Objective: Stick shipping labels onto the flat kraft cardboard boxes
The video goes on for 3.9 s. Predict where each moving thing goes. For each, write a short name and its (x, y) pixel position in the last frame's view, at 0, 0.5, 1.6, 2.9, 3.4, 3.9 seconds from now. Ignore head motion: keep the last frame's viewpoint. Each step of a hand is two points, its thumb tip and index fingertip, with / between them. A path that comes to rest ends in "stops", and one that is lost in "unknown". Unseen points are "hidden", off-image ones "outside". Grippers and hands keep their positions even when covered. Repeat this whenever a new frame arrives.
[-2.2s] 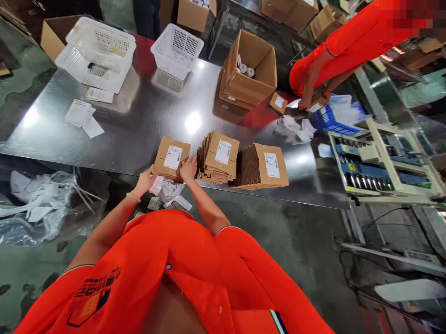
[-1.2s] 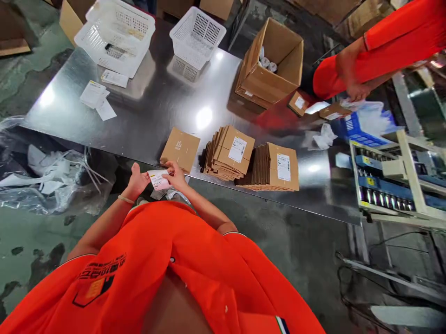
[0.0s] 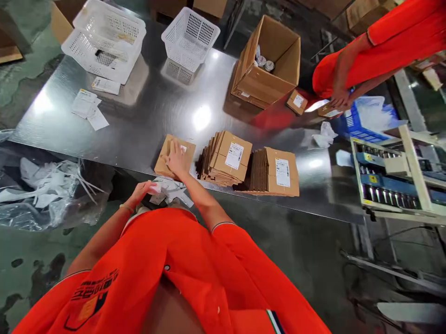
flat kraft cardboard box: (175, 157) (180, 155) (231, 151) (231, 151) hidden hidden
flat kraft cardboard box: hidden hidden (174, 158) (176, 157) (233, 151) (232, 152)
strip of shipping labels: (154, 188) hidden (159, 189) (160, 180) (165, 186) (157, 192)
white shipping label: (179, 152) (181, 154) (231, 150) (231, 150) hidden hidden
right hand: (170, 154)/(176, 141) (190, 162)/(194, 157) (160, 183)/(160, 182) (186, 163)/(191, 158) (227, 157)/(233, 151) (158, 187)/(159, 182)

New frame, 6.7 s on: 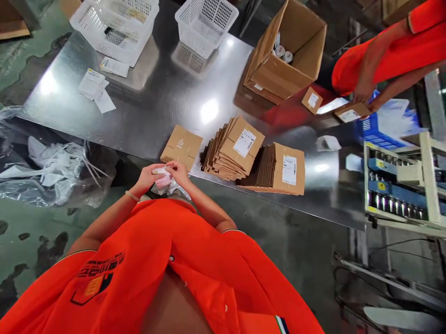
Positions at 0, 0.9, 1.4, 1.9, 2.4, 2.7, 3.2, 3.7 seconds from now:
flat kraft cardboard box: (182, 148) (182, 148) (182, 147) (208, 145) (242, 143) stops
strip of shipping labels: (162, 177) (163, 181) (162, 169) (167, 169) (159, 174) (164, 174) (171, 171) (159, 177)
left hand: (167, 173)/(164, 165) (165, 176)/(160, 181) (165, 160)/(166, 152) (170, 173)/(172, 164) (146, 159)/(146, 162) (170, 174)/(166, 167) (177, 178)/(175, 176) (161, 174)/(159, 173)
right hand: (164, 168)/(165, 166) (186, 141)/(191, 131) (193, 153)/(197, 148) unknown

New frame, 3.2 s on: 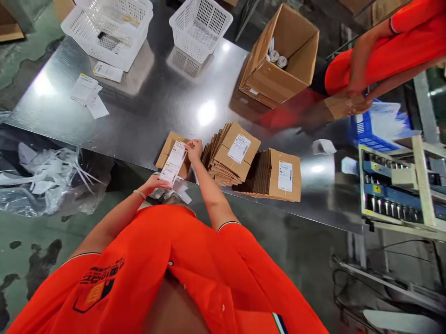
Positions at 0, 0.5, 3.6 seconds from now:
strip of shipping labels: (167, 177) (153, 183) (155, 175)
white shipping label: (177, 155) (179, 151) (238, 144)
left hand: (172, 185)/(171, 182) (155, 181)/(154, 179) (164, 168)/(162, 156)
right hand: (186, 146)/(185, 147) (171, 153)/(177, 143) (187, 155)/(195, 146)

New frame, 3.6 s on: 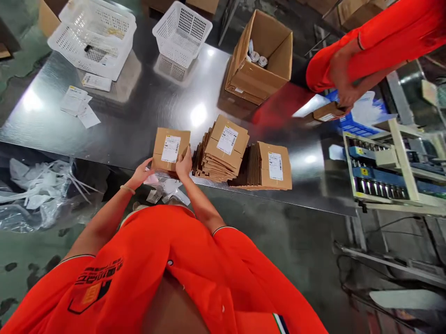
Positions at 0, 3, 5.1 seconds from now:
strip of shipping labels: (151, 178) (161, 178) (155, 181)
left hand: (159, 171)/(157, 159) (162, 183)/(164, 171) (161, 170)/(159, 164)

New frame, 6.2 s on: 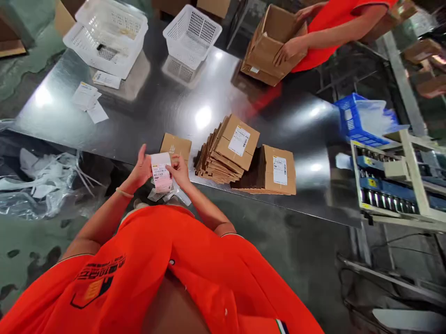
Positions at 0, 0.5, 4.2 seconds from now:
left hand: (157, 155)/(155, 150) (169, 178)/(168, 170) (159, 182)/(158, 181)
right hand: (162, 167)/(167, 163) (167, 174)/(168, 170) (174, 152)/(173, 152)

